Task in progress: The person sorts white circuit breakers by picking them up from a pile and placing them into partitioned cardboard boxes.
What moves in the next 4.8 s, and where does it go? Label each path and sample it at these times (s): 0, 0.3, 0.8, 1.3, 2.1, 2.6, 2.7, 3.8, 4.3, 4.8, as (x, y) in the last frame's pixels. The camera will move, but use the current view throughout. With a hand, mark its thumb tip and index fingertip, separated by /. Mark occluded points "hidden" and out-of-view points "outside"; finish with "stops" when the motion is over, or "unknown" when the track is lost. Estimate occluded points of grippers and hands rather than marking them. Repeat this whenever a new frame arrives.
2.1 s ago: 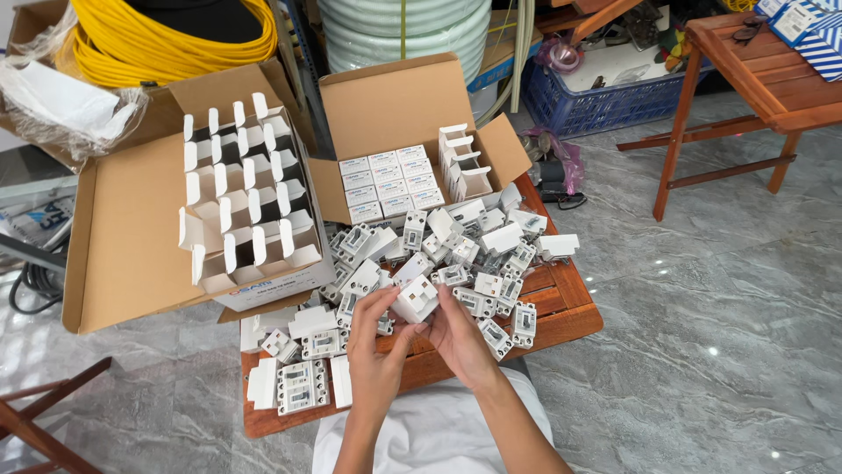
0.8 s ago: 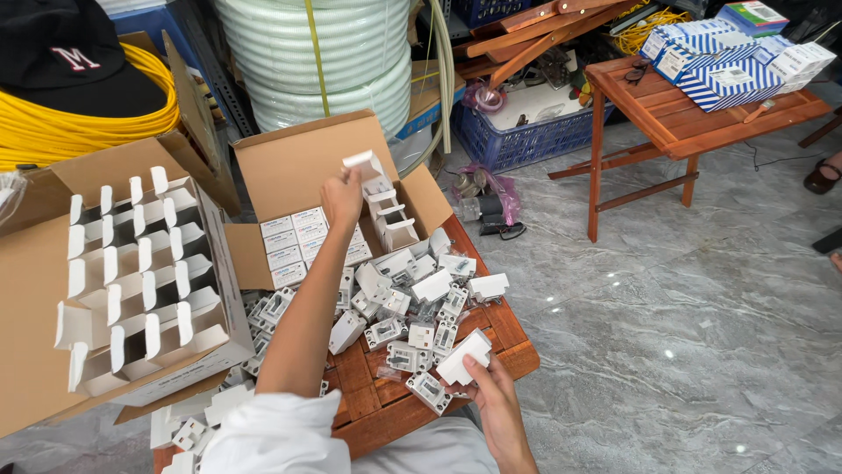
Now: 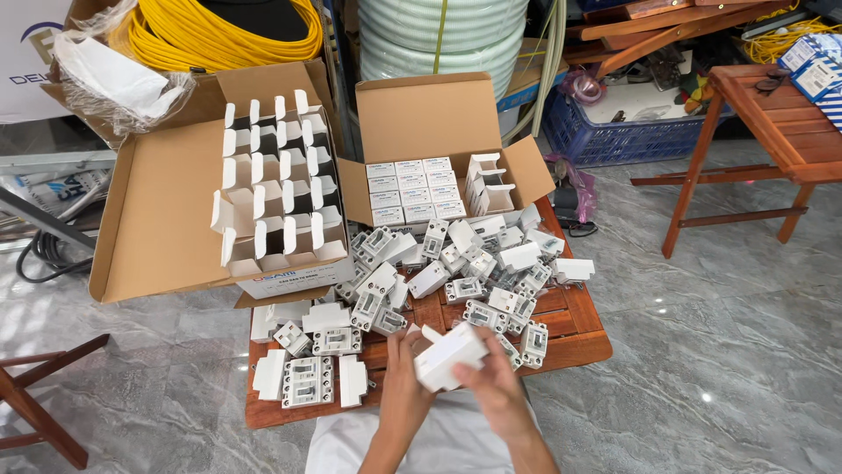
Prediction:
white circuit breaker: (454, 354) (432, 347) (434, 338) (431, 341) (431, 351) (431, 351) (430, 351) (427, 349) (428, 349) hidden
small clear plastic bag: hidden hidden hidden hidden (485, 272) (489, 283) (482, 293) hidden hidden hidden
left hand: (439, 381)/(420, 335) (448, 375)/(418, 331) (444, 368)/(420, 331) (445, 366)/(421, 328) (453, 368)/(423, 330) (451, 369)/(422, 331) (451, 370)/(421, 332) (453, 370)/(421, 327) (457, 372)/(413, 326) (443, 365)/(414, 324)
right hand: (457, 370)/(465, 337) (429, 360)/(445, 329) (426, 352)/(442, 319) (426, 355)/(441, 331) (486, 275)/(479, 270) (498, 278)/(501, 277) (494, 287)/(495, 274) (445, 362)/(444, 370) (470, 364)/(458, 341) (438, 361)/(436, 342)

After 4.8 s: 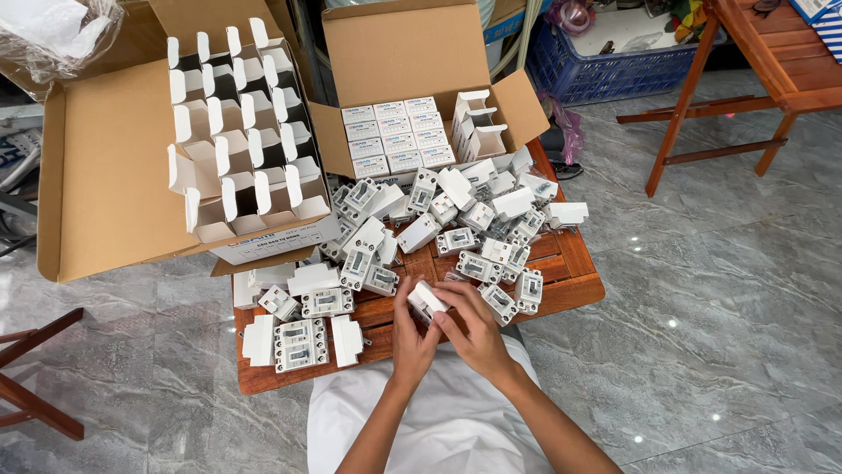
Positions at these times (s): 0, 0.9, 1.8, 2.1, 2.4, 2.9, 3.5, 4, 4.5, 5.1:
small white cardboard box: (428, 302) (430, 298) (470, 71) (440, 73) (450, 91) (446, 93) (443, 105) (445, 102) (453, 109) (453, 109)
left hand: (442, 314)/(410, 276) (440, 318)/(415, 280) (445, 134)/(431, 111) (444, 138)/(422, 118) (444, 138)/(421, 119) (447, 136)/(423, 118) (448, 136)/(423, 118) (448, 136)/(420, 117) (442, 134)/(419, 127) (449, 311)/(449, 276)
right hand: (438, 312)/(435, 293) (427, 312)/(422, 300) (472, 92)/(482, 52) (449, 85)/(449, 54) (462, 93)/(455, 72) (455, 92)/(452, 73) (459, 107)/(458, 101) (448, 116)/(446, 109) (467, 127)/(463, 105) (488, 189)/(483, 179)

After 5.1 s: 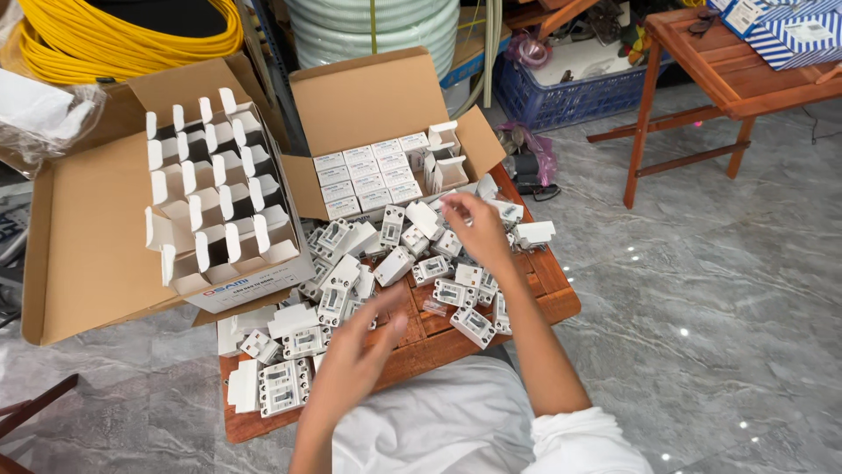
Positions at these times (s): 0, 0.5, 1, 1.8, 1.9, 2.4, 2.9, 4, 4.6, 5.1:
white circuit breaker: (474, 327) (469, 329) (462, 327) (390, 285) (391, 286) stops
left hand: (404, 321)/(406, 290) (419, 409)/(420, 388) (432, 382)/(433, 362) (370, 283)/(384, 261) (369, 287)/(383, 262) (371, 290)/(379, 262) (373, 292)/(377, 267) (375, 292)/(384, 267) (376, 293)/(385, 271) (372, 289)/(393, 272)
right hand: (443, 209)/(439, 201) (463, 325)/(480, 298) (459, 342)/(473, 323) (402, 303)/(402, 283) (401, 304)/(400, 283) (405, 305)/(404, 285) (410, 304)/(409, 285) (406, 307)/(406, 283) (411, 304)/(410, 284) (417, 299)/(406, 290)

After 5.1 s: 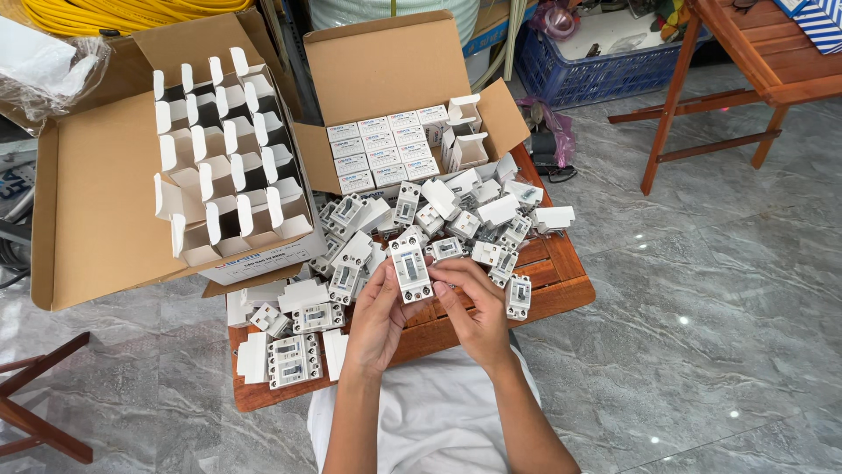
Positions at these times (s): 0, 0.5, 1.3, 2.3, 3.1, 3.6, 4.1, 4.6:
left hand: (390, 267)/(412, 250) (388, 267)/(409, 250) (395, 276)/(406, 253) (389, 268)/(402, 247) (389, 275)/(392, 252) stops
right hand: (439, 281)/(428, 271) (433, 285)/(426, 275) (425, 298)/(435, 248) (434, 284)/(422, 263) stops

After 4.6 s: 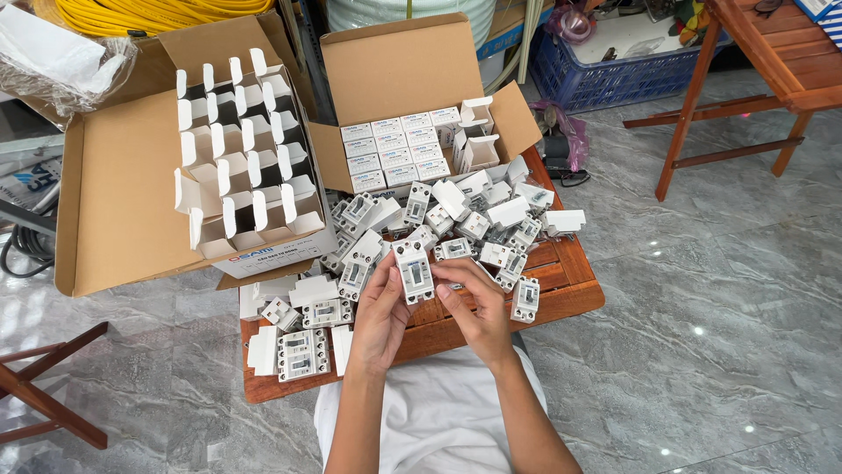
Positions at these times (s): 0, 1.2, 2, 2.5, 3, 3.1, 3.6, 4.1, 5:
white circuit breaker: (413, 271) (419, 276) (428, 276) (428, 275) (429, 271) (430, 270) (434, 270) (428, 276) (431, 264)
left hand: (394, 270)/(402, 247) (401, 273)/(411, 254) (408, 281)/(406, 251) (410, 280)/(409, 250) (411, 276)/(414, 247) (412, 277)/(415, 247) (417, 284)/(412, 247) (410, 280)/(411, 249) (453, 301)/(407, 238)
right hand: (441, 285)/(431, 267) (427, 295)/(420, 284) (455, 277)/(445, 256) (454, 277)/(446, 251) (455, 274)/(449, 249) (456, 273)/(450, 249) (460, 271)/(452, 245) (452, 278)/(450, 247) (454, 273)/(446, 249)

